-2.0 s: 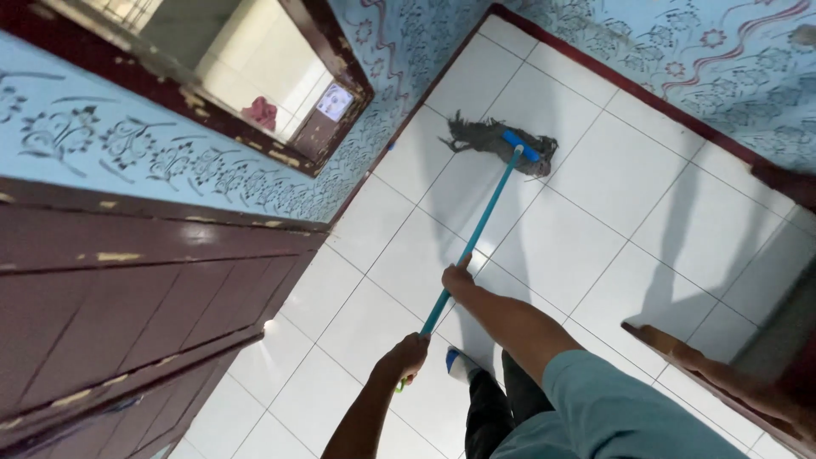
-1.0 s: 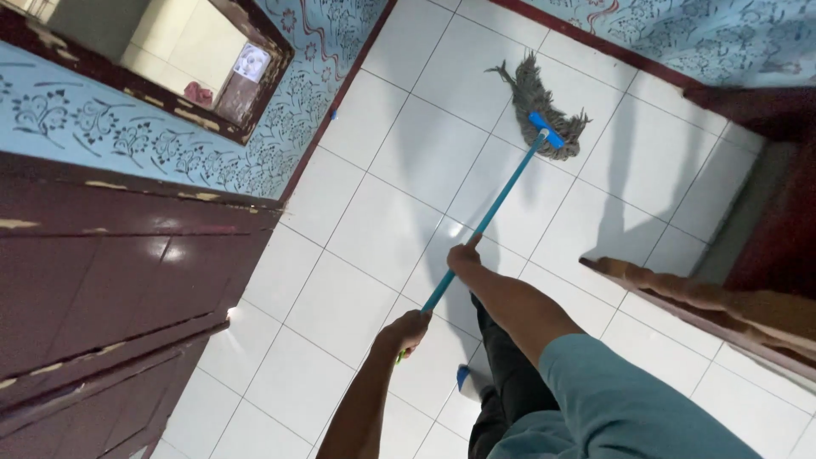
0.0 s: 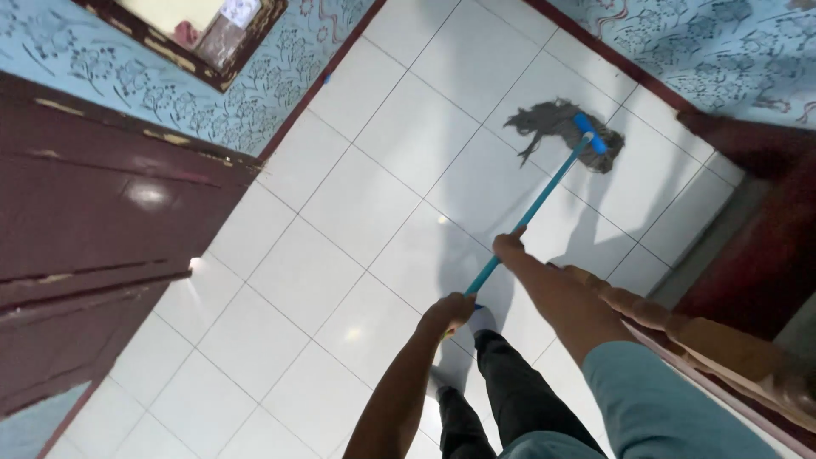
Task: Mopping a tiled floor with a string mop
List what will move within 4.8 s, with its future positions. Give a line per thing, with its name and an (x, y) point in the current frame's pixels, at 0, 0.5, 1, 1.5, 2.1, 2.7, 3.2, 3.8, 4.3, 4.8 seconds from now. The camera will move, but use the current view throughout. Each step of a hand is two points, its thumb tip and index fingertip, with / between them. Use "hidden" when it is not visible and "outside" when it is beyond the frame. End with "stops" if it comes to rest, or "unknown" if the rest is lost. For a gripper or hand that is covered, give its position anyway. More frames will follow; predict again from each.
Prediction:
string mop with blue handle: (570, 163) (517, 240) (424, 416) (413, 442) (422, 329) (453, 455) outside outside outside outside
left hand: (474, 297)/(461, 306) (438, 400)/(431, 413) outside outside outside outside outside outside outside outside
right hand: (497, 244)/(517, 228) (464, 325)/(485, 306) outside outside (460, 363)/(466, 337) outside outside outside outside outside

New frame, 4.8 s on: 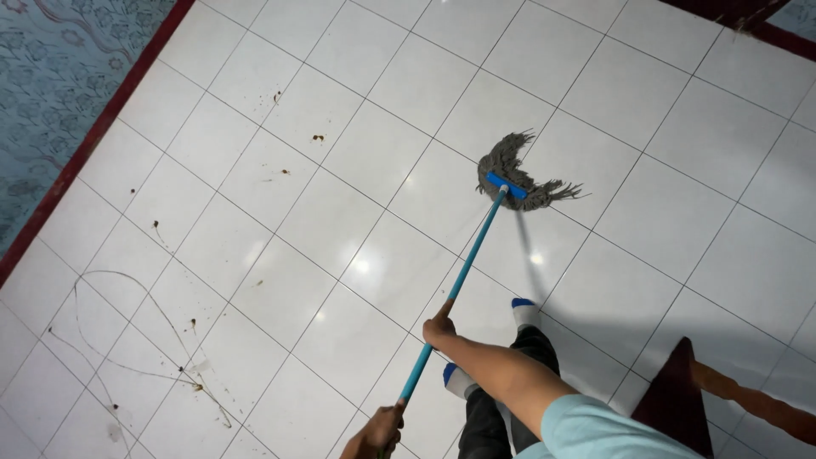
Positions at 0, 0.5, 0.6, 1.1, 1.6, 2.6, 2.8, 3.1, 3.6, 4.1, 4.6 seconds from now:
string mop with blue handle: (491, 217) (510, 118) (517, 86) (487, 66) (383, 147) outside outside (327, 25) (248, 86) outside outside
left hand: (403, 392)/(405, 422) (457, 269)/(457, 289) (469, 233)/(472, 256) (430, 203)/(435, 223) (304, 298)/(303, 321) (337, 96)/(340, 114) (319, 107)/(321, 124) (254, 145)/(253, 164) (155, 216)/(152, 240) (205, 103)/(203, 111) (209, 47)/(214, 65)
right hand: (434, 318)/(456, 297) (475, 221)/(492, 201) (485, 191)/(501, 173) (456, 165)/(473, 151) (351, 246)/(371, 223) (376, 80)/(392, 68) (358, 85)/(376, 77) (305, 122)/(326, 109) (227, 188)/(249, 167) (266, 89)/(283, 73) (260, 35)/(277, 24)

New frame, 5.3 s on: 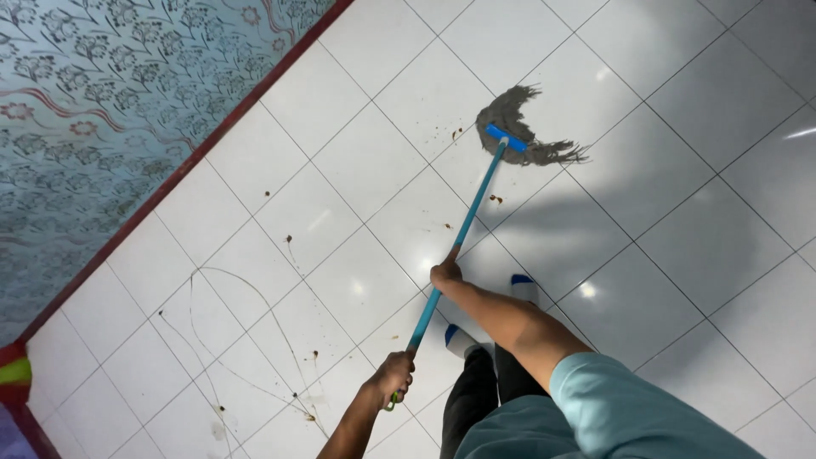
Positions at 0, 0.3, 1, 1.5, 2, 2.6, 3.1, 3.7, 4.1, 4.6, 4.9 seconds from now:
string mop with blue handle: (492, 168) (498, 98) outside outside (366, 4) outside outside outside outside outside outside
left hand: (411, 346)/(414, 370) (424, 274)/(430, 284) (480, 101)/(483, 123) (427, 106)/(431, 129) (258, 152)/(257, 165) (260, 16)/(250, 25) outside (97, 7)/(80, 16) outside outside outside
right hand: (441, 273)/(461, 244) (453, 207)/(473, 184) (496, 66)/(512, 47) (454, 80)/(474, 65) (320, 118)/(348, 99) outside outside outside outside outside outside

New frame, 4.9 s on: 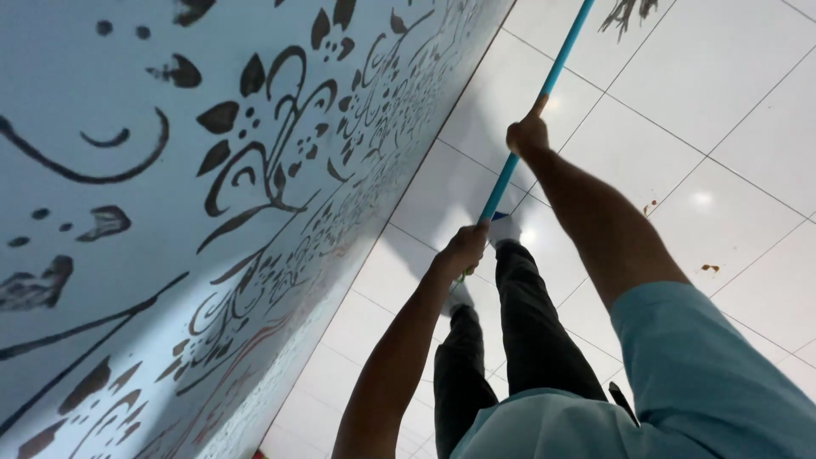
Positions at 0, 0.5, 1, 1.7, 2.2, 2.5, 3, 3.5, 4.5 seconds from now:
string mop with blue handle: (580, 20) (527, 138) (446, 271) (536, 218) (567, 247) (522, 321) outside outside outside
left hand: (486, 217)/(489, 242) (405, 351)/(404, 375) (353, 431)/(347, 451) (418, 372)/(415, 390) (443, 386)/(440, 397) (409, 446)/(410, 458) outside outside outside
right hand: (514, 132)/(546, 98) (437, 267)/(465, 234) (381, 368)/(403, 342) (455, 296)/(481, 272) (482, 327)/(507, 300) (448, 379)/(471, 351) (450, 450)/(470, 423) outside outside

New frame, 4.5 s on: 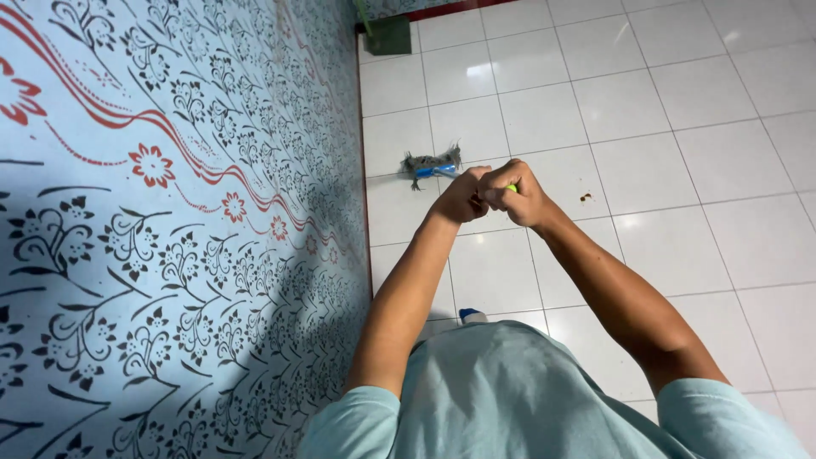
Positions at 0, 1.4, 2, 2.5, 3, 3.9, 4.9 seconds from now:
string mop with blue handle: (446, 173) (500, 291) (468, 190) (469, 137) (497, 205) (524, 187) (567, 180)
left hand: (494, 177)/(483, 185) (534, 343)/(515, 327) (500, 254)/(485, 243) (492, 208)/(480, 198) (541, 273)/(519, 259) (554, 245)/(535, 232) (610, 255)/(588, 242)
right hand: (481, 193)/(505, 212) (546, 410)/(543, 399) (498, 292)/(496, 283) (491, 241)/(494, 234) (552, 317)/(548, 307) (569, 275)/(564, 270) (639, 301)/(632, 294)

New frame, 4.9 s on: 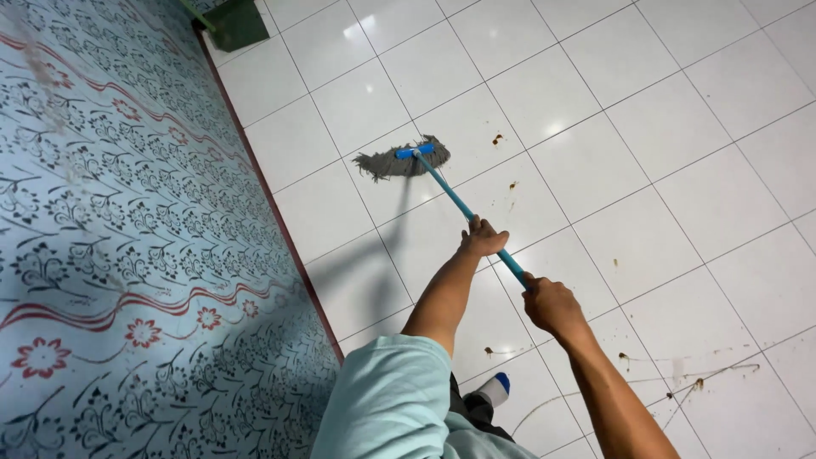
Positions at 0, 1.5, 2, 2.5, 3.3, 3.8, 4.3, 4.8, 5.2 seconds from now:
string mop with blue handle: (432, 172) (429, 139) (446, 192) (416, 94) (527, 206) (506, 152) (492, 54) (537, 105) (611, 185)
left hand: (504, 234)/(482, 222) (499, 217)/(475, 195) (524, 256)/(515, 255) (462, 177)/(446, 157) (599, 283)/(556, 251) (561, 231)/(528, 204) (525, 143)/(501, 126) (586, 187)/(554, 168) (676, 261)/(625, 230)
right hand: (530, 294)/(525, 284) (518, 264)/(514, 252) (551, 296)/(550, 288) (470, 210)/(471, 204) (645, 348)/(635, 333) (598, 281)/(590, 267) (559, 156)/(556, 158) (646, 222)/(636, 214) (744, 319)/(728, 301)

